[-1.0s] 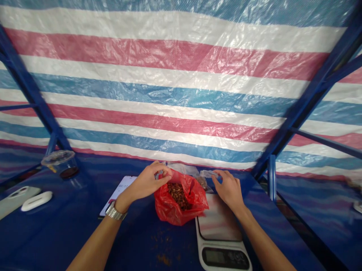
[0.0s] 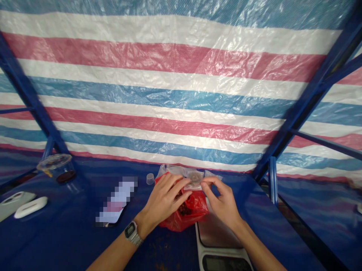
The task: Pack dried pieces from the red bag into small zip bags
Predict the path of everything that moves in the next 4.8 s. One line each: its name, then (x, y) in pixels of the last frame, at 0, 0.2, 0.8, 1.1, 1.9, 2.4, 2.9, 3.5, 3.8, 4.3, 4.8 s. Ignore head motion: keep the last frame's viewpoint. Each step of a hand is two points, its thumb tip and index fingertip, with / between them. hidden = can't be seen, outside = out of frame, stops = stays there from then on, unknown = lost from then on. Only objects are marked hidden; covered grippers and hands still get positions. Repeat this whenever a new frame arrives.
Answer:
small clear zip bag: (193, 179) (193, 182) (193, 182) (194, 183) (185, 178) (187, 184) (186, 182) (184, 185) (186, 183) (188, 189) (187, 186)
left hand: (189, 191)/(190, 183) (186, 189)/(189, 185) (190, 192)/(190, 192) (187, 192)/(189, 195) (176, 176)/(175, 184) (175, 188)/(181, 176) (182, 190)/(183, 173) (186, 193)/(186, 180) (186, 192)/(185, 175) (188, 198)/(190, 177) (186, 195)/(189, 175)
right hand: (203, 183)/(201, 184) (196, 189)/(193, 183) (194, 188)/(198, 175) (194, 189)/(195, 175) (198, 185)/(202, 171) (196, 186)/(195, 179) (194, 191)/(193, 180) (203, 180)/(201, 180) (207, 181)/(205, 175) (198, 189)/(195, 185) (200, 188)/(196, 186)

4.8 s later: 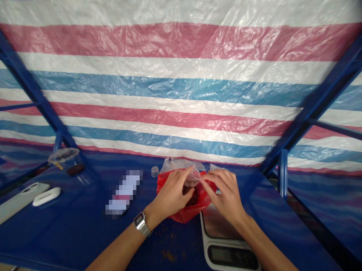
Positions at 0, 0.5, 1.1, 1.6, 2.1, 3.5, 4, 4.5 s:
red plastic bag of dried pieces: (187, 200) (187, 200) (187, 200) (187, 194) (187, 196) (180, 199) (191, 204) (183, 201)
small clear zip bag: (192, 178) (193, 178) (203, 169) (217, 171) stops
left hand: (191, 187)/(194, 168) (193, 187)/(193, 167) (190, 182)/(190, 162) (172, 172)/(179, 171) (159, 189)/(169, 189) (162, 206)/(174, 181) (178, 216)/(183, 181) (171, 204)/(179, 181)
right hand: (205, 181)/(202, 179) (206, 180)/(202, 178) (222, 173)/(221, 174) (226, 165)/(227, 162) (208, 180)/(200, 174) (208, 191)/(197, 186) (216, 195)/(205, 196) (223, 191)/(215, 179)

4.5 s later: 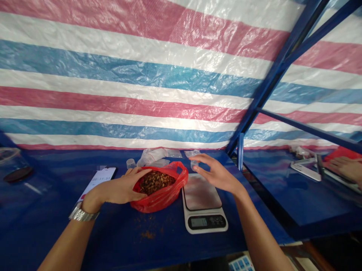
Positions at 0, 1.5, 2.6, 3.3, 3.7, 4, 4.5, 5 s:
red plastic bag of dried pieces: (159, 187) (151, 179) stops
left hand: (148, 192)/(156, 170) (176, 188)/(181, 191) (177, 192)/(181, 197) (179, 196)/(182, 200) stops
right hand: (195, 171)/(188, 163) (223, 203)/(221, 202) (224, 203)/(221, 201) (226, 204)/(225, 202) (226, 207)/(225, 209) stops

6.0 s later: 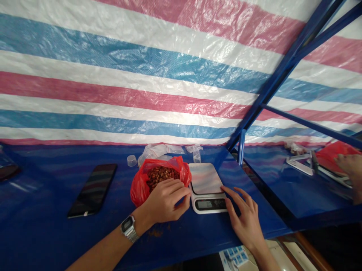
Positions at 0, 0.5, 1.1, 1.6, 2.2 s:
right hand: (226, 201)/(222, 189) (224, 203)/(219, 192) (226, 203)/(221, 188) (229, 203)/(225, 187) (232, 204)/(227, 208)

